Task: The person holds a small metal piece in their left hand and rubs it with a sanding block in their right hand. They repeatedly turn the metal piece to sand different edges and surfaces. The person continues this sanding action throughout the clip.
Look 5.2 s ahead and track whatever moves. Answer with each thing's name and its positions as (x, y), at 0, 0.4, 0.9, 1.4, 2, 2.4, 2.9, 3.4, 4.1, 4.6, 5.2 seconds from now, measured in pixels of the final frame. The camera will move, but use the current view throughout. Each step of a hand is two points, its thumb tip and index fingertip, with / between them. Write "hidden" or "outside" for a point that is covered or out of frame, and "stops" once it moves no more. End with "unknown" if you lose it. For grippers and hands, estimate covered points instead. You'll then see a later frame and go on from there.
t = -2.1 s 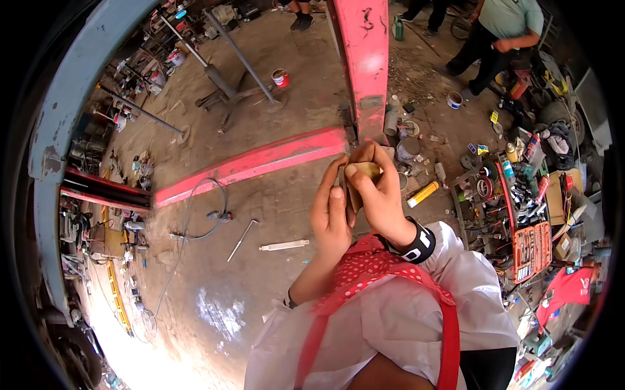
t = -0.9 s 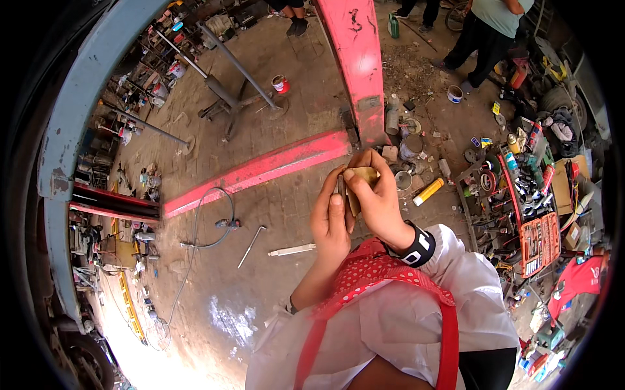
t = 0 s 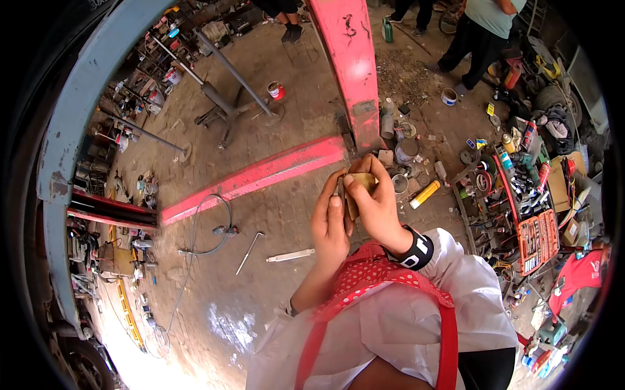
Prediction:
small flat metal piece: (341, 192) (340, 198) (349, 194) (355, 194) (339, 207) (341, 205) (344, 197) (343, 198) (339, 195) (345, 193) (347, 192)
yellow-brown sanding block: (357, 189) (354, 204) (366, 175) (393, 177) (369, 182) (368, 201) (364, 212) (354, 213) (353, 195) (360, 187) (359, 195)
left hand: (334, 198)/(337, 174) (331, 199)/(337, 176) (341, 194)/(348, 174) (346, 196)/(354, 173) (330, 213)/(333, 183) (332, 209)/(347, 202) (332, 201)/(339, 176) (333, 201)/(340, 177) (327, 198)/(339, 179) (334, 196)/(346, 176) (336, 194)/(346, 174)
right hand: (349, 180)/(356, 182) (347, 190)/(354, 192) (364, 158)/(363, 164) (393, 164)/(389, 173) (387, 194)/(378, 187) (372, 201)/(366, 192) (358, 201)/(357, 207) (347, 201)/(356, 209) (347, 182)/(350, 191) (359, 172)/(359, 181) (355, 181)/(355, 190)

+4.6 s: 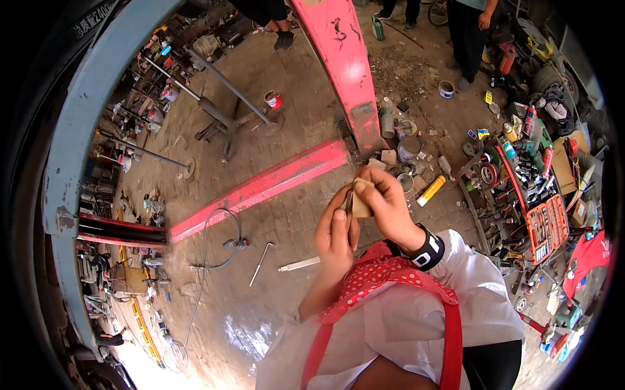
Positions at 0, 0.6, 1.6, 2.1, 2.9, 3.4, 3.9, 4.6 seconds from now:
small flat metal piece: (349, 206) (350, 205) (343, 205) (346, 208) (347, 203) (344, 207) (345, 207) (330, 207)
yellow-brown sanding block: (362, 199) (362, 207) (353, 222) (358, 210) (360, 203) (356, 209) (371, 202) (369, 228)
left hand: (337, 210)/(348, 188) (339, 208)/(348, 186) (333, 213)/(341, 191) (334, 212)/(344, 191) (335, 209)/(345, 189) (334, 206)/(342, 185) (330, 199)/(348, 196) (327, 209)/(346, 199)
right hand: (360, 184)/(361, 192) (357, 193)/(358, 201) (346, 208)/(351, 215) (353, 202)/(357, 207) (353, 191)/(361, 196) (352, 198)/(356, 200) (368, 185)/(368, 198) (367, 210)/(355, 224)

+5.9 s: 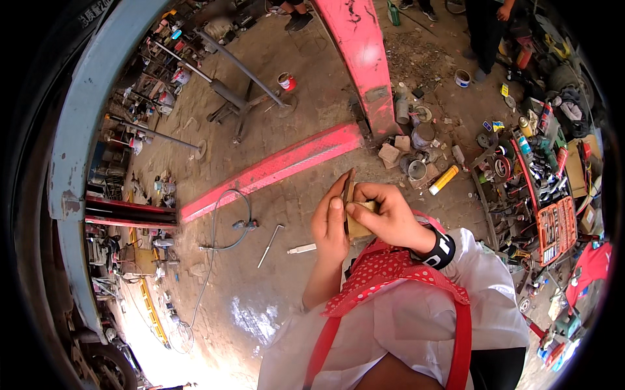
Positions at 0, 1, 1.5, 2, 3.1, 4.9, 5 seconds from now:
small flat metal piece: (348, 192) (337, 188) (334, 194) (337, 194) (343, 203) (330, 195) (330, 195)
yellow-brown sanding block: (360, 219) (351, 195) (346, 217) (348, 208) (355, 208) (342, 217) (344, 214)
left hand: (334, 198)/(344, 173) (323, 194)/(335, 172) (320, 200)/(330, 178) (324, 204)/(334, 184) (328, 210)/(340, 188) (319, 202)/(331, 181) (318, 202)/(331, 180)
right hand: (353, 203)/(363, 209) (344, 186)/(347, 189) (337, 203)/(348, 209) (339, 199)/(351, 205) (347, 197)/(356, 202) (335, 192)/(350, 198) (335, 202)/(350, 207)

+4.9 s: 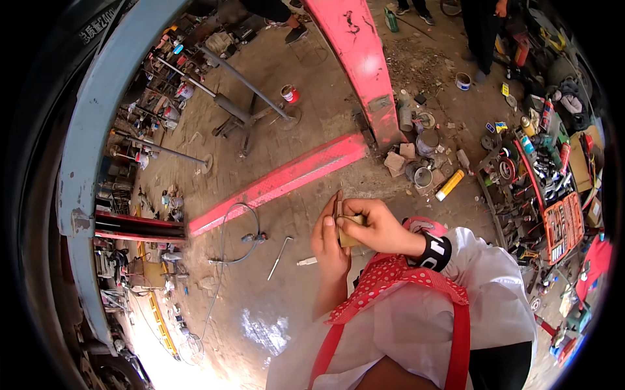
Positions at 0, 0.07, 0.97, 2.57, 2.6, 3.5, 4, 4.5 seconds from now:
yellow-brown sanding block: (351, 231) (352, 228) (347, 218) (355, 231) (355, 224) (355, 214) (354, 214) (350, 217)

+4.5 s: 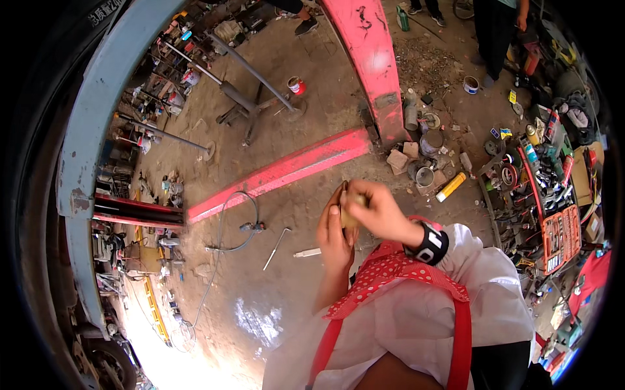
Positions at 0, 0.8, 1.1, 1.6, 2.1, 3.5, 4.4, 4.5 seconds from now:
small flat metal piece: (343, 202) (357, 211) (355, 216) (358, 219) (354, 224) (347, 214) (344, 209) (343, 209)
yellow-brown sanding block: (353, 211) (397, 190) (378, 205) (372, 217) (369, 220) (360, 215) (358, 206) (359, 207)
left hand: (332, 207)/(344, 188) (343, 208)/(359, 190) (342, 215)/(358, 196) (346, 226)/(361, 205) (342, 227)/(356, 207) (335, 216)/(349, 197) (336, 218)/(343, 194) (335, 217)/(338, 193)
right hand: (346, 196)/(357, 202) (383, 177)/(392, 193) (383, 196)/(379, 205) (363, 212)/(368, 215) (359, 215)/(368, 219) (351, 208)/(362, 210) (354, 204)/(355, 197) (354, 205)/(359, 196)

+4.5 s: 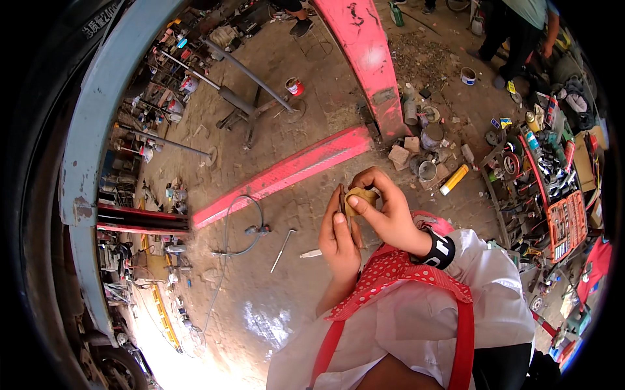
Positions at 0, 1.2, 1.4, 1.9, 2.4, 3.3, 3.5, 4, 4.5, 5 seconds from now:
small flat metal piece: (343, 205) (344, 213) (345, 213) (341, 211) (346, 208) (360, 183) (376, 167) (417, 135) (436, 133) (377, 157)
yellow-brown sanding block: (358, 201) (362, 202) (357, 205) (352, 211) (358, 211) (369, 189) hidden hidden hidden (392, 159)
left hand: (335, 212)/(337, 189) (334, 216)/(341, 191) (334, 216)/(342, 193) (329, 211)/(334, 187) (340, 212)/(338, 190) (355, 188)/(348, 167) (372, 173)/(364, 154) (418, 142)/(409, 121) (437, 140)/(428, 122) (370, 158)/(372, 135)
right hand: (353, 200)/(358, 190) (370, 184)/(345, 192) (362, 192)/(349, 195) (350, 200)/(350, 205) (357, 192)/(362, 204) (365, 168)/(370, 179) (382, 154)/(381, 162) (424, 125)/(418, 131) (443, 124)/(439, 127) (396, 138)/(392, 148)

